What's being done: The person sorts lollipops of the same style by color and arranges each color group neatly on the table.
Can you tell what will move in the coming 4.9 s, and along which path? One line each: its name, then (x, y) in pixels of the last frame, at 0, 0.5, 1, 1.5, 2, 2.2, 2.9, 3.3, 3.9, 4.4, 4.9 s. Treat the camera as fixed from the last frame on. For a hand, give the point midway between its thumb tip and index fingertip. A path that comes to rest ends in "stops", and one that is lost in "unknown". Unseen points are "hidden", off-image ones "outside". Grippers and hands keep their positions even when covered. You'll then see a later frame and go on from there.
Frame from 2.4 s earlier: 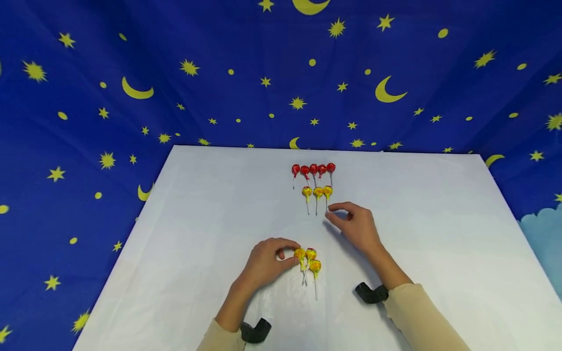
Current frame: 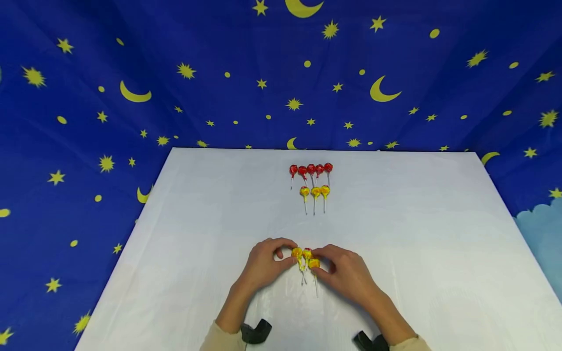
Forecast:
yellow lollipop: (297, 253) (294, 253) (292, 242) (291, 228) (290, 215) (290, 210) (291, 198) (292, 196) (295, 193) stops
left hand: (295, 254) (292, 254) (290, 242) (289, 228) (288, 214) (288, 210) (289, 197) (290, 194) (292, 190) (291, 190) (285, 191)

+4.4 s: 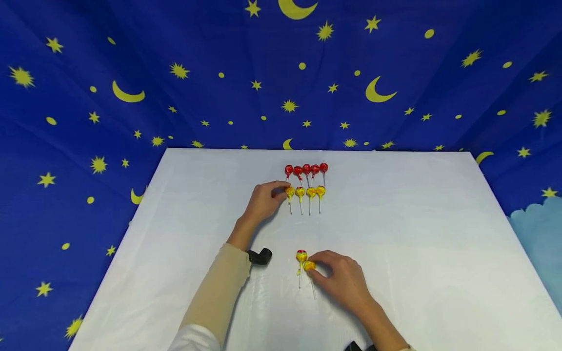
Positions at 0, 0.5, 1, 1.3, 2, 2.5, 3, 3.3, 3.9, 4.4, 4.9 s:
yellow lollipop: (309, 266) (309, 266) (309, 266) (309, 266) (310, 266) (310, 265) (316, 260) (322, 252) (327, 239) (333, 228) (335, 221)
left hand: (287, 190) (281, 191) (289, 226) (294, 244) (299, 255) stops
right hand: (307, 266) (307, 266) (307, 266) (307, 267) (308, 266) (308, 266) (314, 260) (321, 252) (325, 239) (332, 228) (334, 220)

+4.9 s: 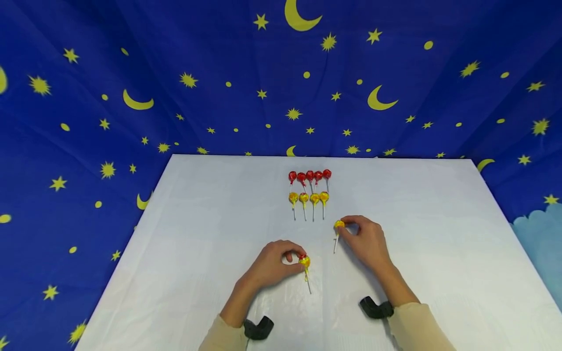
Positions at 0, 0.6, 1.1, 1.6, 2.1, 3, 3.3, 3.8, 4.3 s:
yellow lollipop: (339, 226) (337, 211) (335, 203) (334, 198) stops
yellow lollipop: (305, 261) (304, 261) (305, 261) (306, 261) (306, 261) (300, 244) (292, 225) (284, 208) (283, 198)
left hand: (303, 262) (304, 263) (304, 262) (304, 261) (304, 261) (298, 244) (289, 225) (283, 206) (280, 197)
right hand: (338, 225) (337, 212) (334, 201) (333, 197) stops

